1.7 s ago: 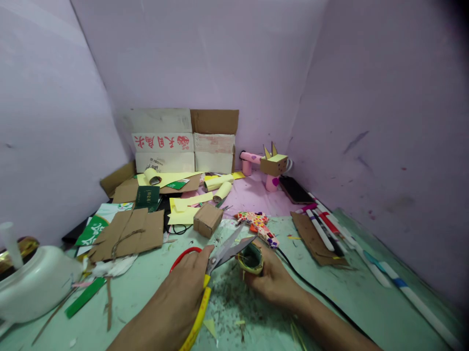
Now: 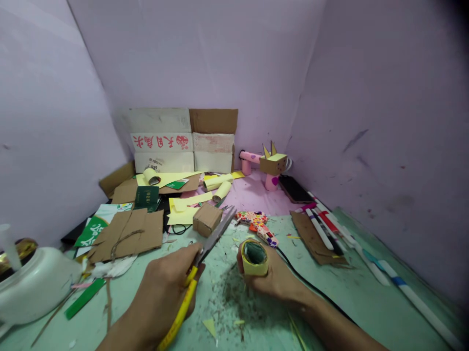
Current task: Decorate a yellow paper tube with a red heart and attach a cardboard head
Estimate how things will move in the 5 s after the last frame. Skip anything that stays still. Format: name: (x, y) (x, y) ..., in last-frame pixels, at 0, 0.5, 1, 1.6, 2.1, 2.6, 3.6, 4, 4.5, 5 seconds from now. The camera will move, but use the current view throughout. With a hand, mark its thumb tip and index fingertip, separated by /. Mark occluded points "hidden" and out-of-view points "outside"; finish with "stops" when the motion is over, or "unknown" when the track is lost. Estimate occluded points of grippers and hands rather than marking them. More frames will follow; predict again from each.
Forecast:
scissors with red and yellow handles: (196, 265) (204, 275) (212, 285) (209, 281) (208, 281) (185, 269) (142, 247) stops
yellow paper tube with red heart: (254, 258) (254, 268) (252, 280) (250, 278) (250, 277) (250, 273) (245, 254) (231, 255) stops
right hand: (248, 280)/(245, 269) (251, 293)/(240, 279) (249, 305)/(244, 292) (248, 300)/(246, 288) (249, 300)/(250, 290) (254, 305)/(231, 287) (234, 269)/(240, 245) (234, 281)/(228, 242) (255, 237)/(251, 223) (253, 231)/(266, 234)

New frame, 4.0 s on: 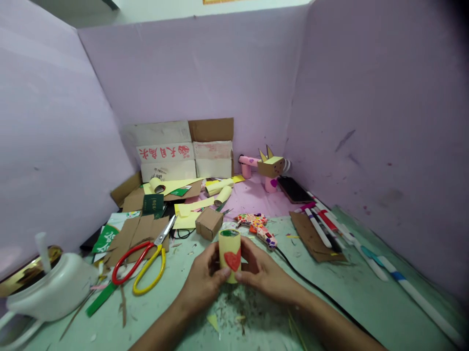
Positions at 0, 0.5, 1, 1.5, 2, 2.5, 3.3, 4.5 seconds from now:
yellow paper tube with red heart: (230, 255) (230, 257) (232, 258) (229, 254) (214, 247) (213, 246) (213, 246) (219, 248)
colorful patterned hot glue gun: (255, 223) (255, 223) (252, 224) (268, 212) (261, 233) (257, 242) (258, 244) (260, 238)
left hand: (236, 269)/(234, 247) (240, 275)/(235, 252) (237, 278)/(235, 257) (234, 272)/(232, 253) (216, 254)/(216, 240) (207, 252)/(212, 238) (206, 251)/(211, 238) (209, 255)/(218, 242)
right hand: (231, 277)/(226, 244) (252, 238)/(249, 225) (253, 233)/(264, 235) (263, 227)/(271, 232) (263, 250)/(257, 244) (261, 258)/(255, 255) (262, 260)/(260, 259) (261, 254)/(265, 260)

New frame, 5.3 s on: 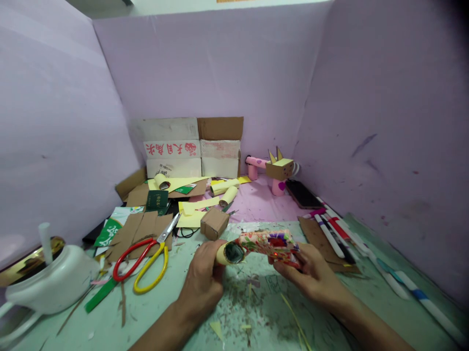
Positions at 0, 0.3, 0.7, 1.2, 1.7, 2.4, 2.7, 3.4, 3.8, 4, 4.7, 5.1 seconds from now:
yellow paper tube with red heart: (229, 253) (229, 253) (229, 253) (228, 254) (228, 254) (226, 252) (226, 253) (229, 252) (229, 254) (229, 254) (220, 248) (217, 244)
left hand: (218, 262)/(231, 247) (218, 261)/(231, 246) (211, 261)/(227, 245) (211, 259)/(228, 245) (211, 260)/(229, 244) (212, 259)/(227, 244) (212, 259)/(228, 246) (211, 260)/(227, 244) (211, 260)/(228, 245) (211, 259)/(227, 245) (220, 257)/(225, 242) (214, 249)/(218, 236)
right hand: (271, 261)/(272, 267) (270, 261)/(271, 266) (274, 259)/(275, 262) (271, 262)/(269, 263) (269, 266)/(268, 268) (270, 271)/(270, 273) (271, 272)/(268, 275) (272, 261)/(272, 261) (273, 262)/(271, 262) (273, 261)/(270, 262) (275, 260)/(269, 254) (271, 267)/(262, 260)

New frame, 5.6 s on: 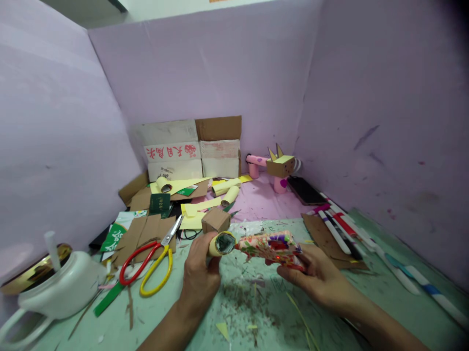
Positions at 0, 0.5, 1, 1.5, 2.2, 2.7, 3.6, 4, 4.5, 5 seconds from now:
yellow paper tube with red heart: (221, 246) (222, 245) (224, 246) (222, 246) (222, 252) (220, 250) (222, 249) (227, 253) (233, 264) (227, 262)
colorful patterned hot glue gun: (272, 248) (270, 252) (269, 254) (283, 225) (276, 235) (271, 247) (270, 252) (281, 225) (269, 211) (269, 224)
left hand: (215, 250)/(220, 237) (212, 251)/(218, 236) (212, 253)/(221, 237) (229, 260)/(225, 243) (222, 266)/(225, 250) (215, 257)/(219, 243) (213, 258)/(220, 243) (229, 272)/(230, 251) (241, 283)/(239, 261) (234, 279)/(231, 263)
right hand: (275, 268)/(265, 262) (275, 271)/(269, 270) (274, 276)/(270, 277) (282, 245)/(289, 255) (271, 253)/(275, 256) (271, 270)/(267, 266) (272, 273)/(269, 270) (277, 246)/(283, 252) (259, 218)/(267, 225) (251, 216)/(258, 221)

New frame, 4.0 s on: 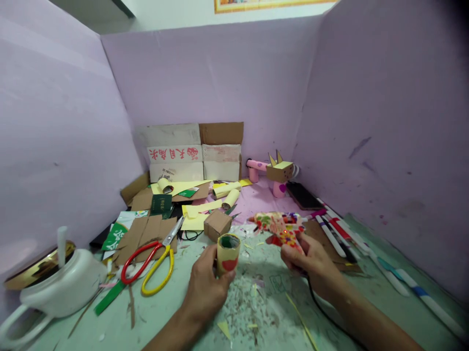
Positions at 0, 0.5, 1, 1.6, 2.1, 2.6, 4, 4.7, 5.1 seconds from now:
yellow paper tube with red heart: (228, 253) (234, 264) (228, 263) (194, 238) (220, 263) (224, 263) (230, 263) (230, 269) (229, 262)
colorful patterned hot glue gun: (280, 228) (266, 214) (263, 227) (267, 220) stops
brown cardboard box head with pointed ears: (218, 224) (218, 224) (218, 224) (218, 230) (225, 231) (239, 222) (240, 223) (234, 229) (241, 220)
left hand: (230, 272)/(231, 252) (241, 284)/(239, 262) (235, 279)/(232, 264) (204, 245)/(203, 232) (229, 282)/(225, 271) (232, 283)/(233, 262) (247, 293)/(240, 279) (250, 295)/(241, 284) (237, 265)/(237, 266)
right hand: (277, 247)/(283, 253) (259, 220)/(266, 228) (251, 218)/(258, 224) (217, 234)/(227, 221) (240, 226)/(236, 218) (245, 216)/(240, 217) (245, 221)/(245, 213) (240, 232)/(236, 212) (247, 220)/(245, 210)

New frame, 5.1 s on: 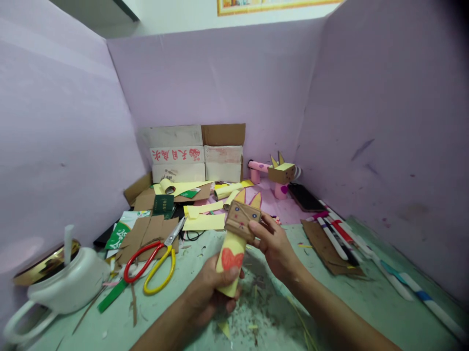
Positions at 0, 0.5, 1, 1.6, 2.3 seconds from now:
yellow paper tube with red heart: (231, 262) (238, 220) (199, 212) (217, 205) (224, 208)
brown cardboard box head with pointed ears: (243, 221) (246, 234) (222, 229) (232, 242) (241, 244)
left hand: (239, 265)/(239, 267) (233, 253)/(215, 224) (222, 242)/(213, 221) (218, 238)/(227, 215) (236, 196)/(225, 183)
right hand: (249, 221)/(246, 211) (253, 218)/(240, 232) (237, 236)/(222, 268) (229, 260)/(235, 220) (226, 261)/(248, 234)

